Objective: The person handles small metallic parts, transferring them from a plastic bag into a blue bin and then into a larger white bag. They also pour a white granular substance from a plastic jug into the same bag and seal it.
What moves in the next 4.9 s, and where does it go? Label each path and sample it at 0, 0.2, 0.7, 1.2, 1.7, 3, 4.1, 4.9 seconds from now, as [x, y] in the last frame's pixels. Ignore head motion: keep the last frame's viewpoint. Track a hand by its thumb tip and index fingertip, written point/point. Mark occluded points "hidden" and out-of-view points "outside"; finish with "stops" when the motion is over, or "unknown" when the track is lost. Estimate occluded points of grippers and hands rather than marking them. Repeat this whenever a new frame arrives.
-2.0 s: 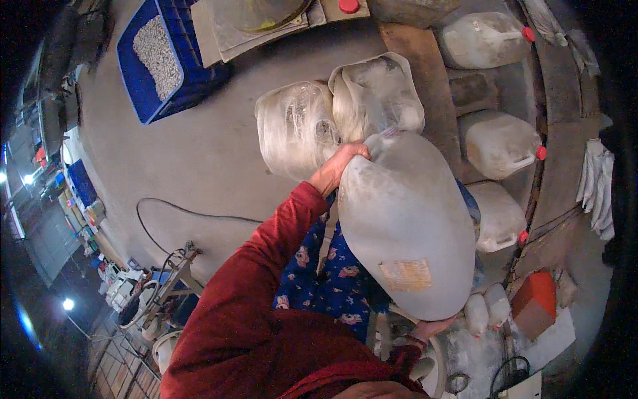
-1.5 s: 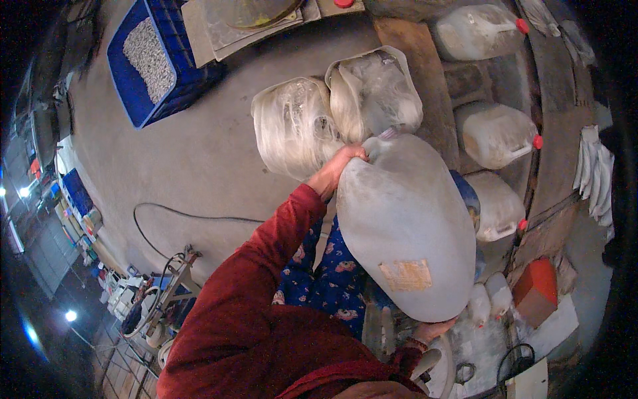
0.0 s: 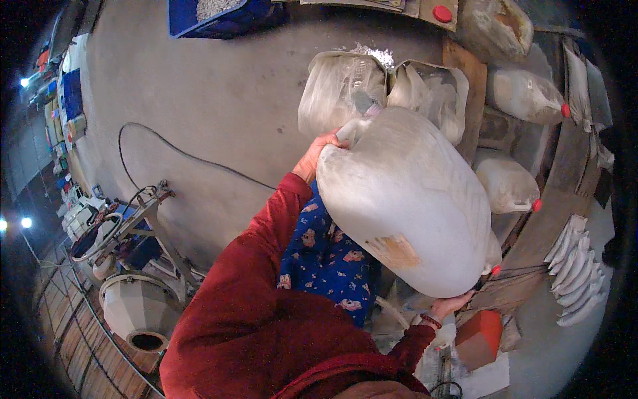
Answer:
large white plastic jug: [406, 199] [406, 194] [408, 194] [406, 193] [406, 192] [407, 195] [405, 192] [422, 174]
left hand: [338, 142]/[353, 130] [335, 140]/[348, 130] [334, 135]/[345, 137] [331, 126]/[337, 130] [327, 129]/[333, 129] [324, 129]/[330, 131] [328, 149]/[337, 140] [343, 134]/[352, 121]
right hand: [474, 291]/[468, 276] [482, 288]/[475, 274] [483, 291]/[480, 275] [482, 289]/[478, 273] [481, 298]/[477, 283] [479, 305]/[475, 290] [489, 309]/[481, 289] [474, 288]/[469, 276]

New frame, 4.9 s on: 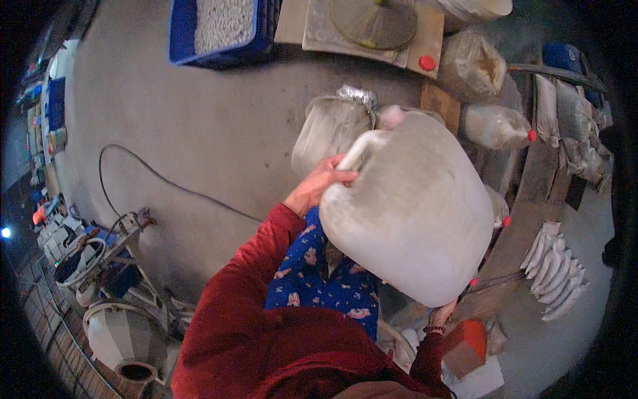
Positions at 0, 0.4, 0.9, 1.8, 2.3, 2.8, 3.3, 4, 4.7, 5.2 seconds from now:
large white plastic jug: [411, 204] [515, 215] [514, 179] [486, 166] [499, 179] [499, 182] [489, 172] [472, 170] [497, 183] [539, 212]
red screw cap: [427, 63] [427, 63] [427, 63] [448, 74] [516, 161] [520, 158] hidden hidden [513, 164] [570, 230]
left hand: [357, 176]/[360, 165] [479, 251]/[497, 218] [499, 221]/[506, 211] [440, 79]/[439, 68] [498, 162]/[499, 151] [498, 170]/[510, 163] [499, 165]/[501, 151] [497, 163]/[492, 149] [498, 171]/[503, 159] [331, 196]/[339, 171]
right hand: [459, 293]/[452, 284] [504, 281]/[502, 270] [517, 196]/[515, 195] [486, 187]/[487, 189] [481, 180]/[482, 185] [478, 177]/[481, 178] [476, 186]/[479, 184] [477, 189]/[482, 187] [483, 186]/[483, 187] [542, 233]/[540, 232]

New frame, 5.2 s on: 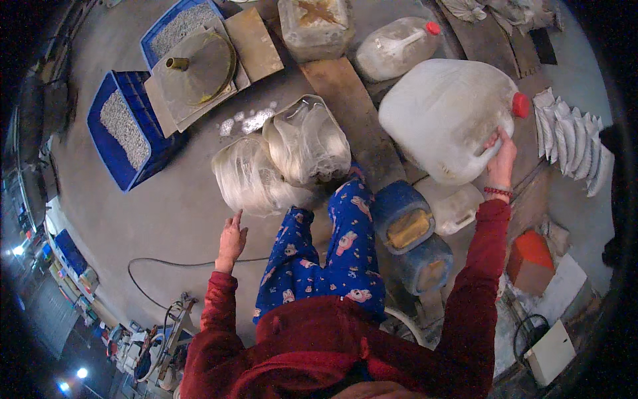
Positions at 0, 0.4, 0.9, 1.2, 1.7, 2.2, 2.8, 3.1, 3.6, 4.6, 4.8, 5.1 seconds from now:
large white plastic jug: [449, 118] [433, 76] [400, 87] [423, 93] stops
red screw cap: [520, 105] [482, 69] [451, 77] [450, 75] stops
large white plastic jug: [396, 49] [396, 49] [396, 49] [382, 59] [388, 65] [391, 74] [373, 104] [371, 106] [384, 154] [390, 186] stops
red screw cap: [433, 28] [433, 28] [433, 28] [425, 35] [429, 48] [443, 65] [389, 56] [384, 57] [404, 123] [400, 181] [402, 180] [396, 175]
left hand: [245, 231]/[240, 211] [282, 230]/[276, 214] [331, 226]/[316, 220] [341, 228]/[309, 228] [331, 233]/[302, 226] [324, 229]/[297, 222] [307, 242]/[285, 232] [315, 246]/[291, 237] [309, 244]/[287, 236] [383, 183]/[393, 172] [391, 191]/[387, 175] [395, 188]/[397, 181]
right hand: [499, 127]/[497, 128] [459, 89]/[459, 80] [416, 52]/[419, 52] [405, 45]/[407, 45] [405, 64]/[403, 68] [412, 83]/[414, 88] [397, 101]/[400, 106] [392, 98]/[395, 103] [396, 162]/[399, 170] [395, 207]/[399, 206] stops

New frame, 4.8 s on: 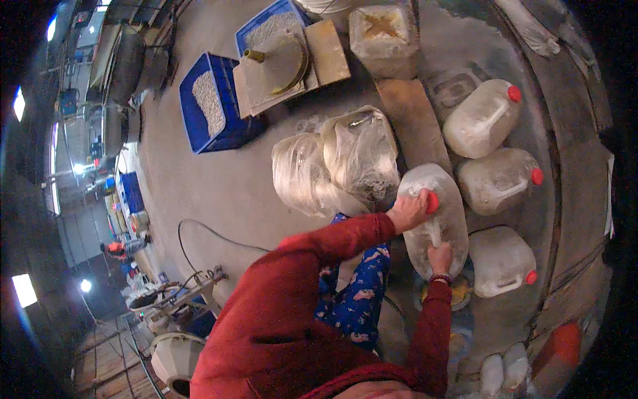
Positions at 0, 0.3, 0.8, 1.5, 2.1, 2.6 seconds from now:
red screw cap: [431, 201] [429, 195] [428, 196] [427, 198] [370, 111] [334, 68]
left hand: [426, 219]/[426, 201] [431, 218]/[436, 211] [439, 217]/[443, 204] [429, 205]/[420, 196] [341, 82]/[336, 69] [340, 73]/[334, 55]
right hand: [431, 244]/[439, 246] [433, 242]/[443, 243] [435, 243]/[444, 248] [432, 249]/[438, 252] [436, 260]/[441, 263] [435, 261]/[441, 262]

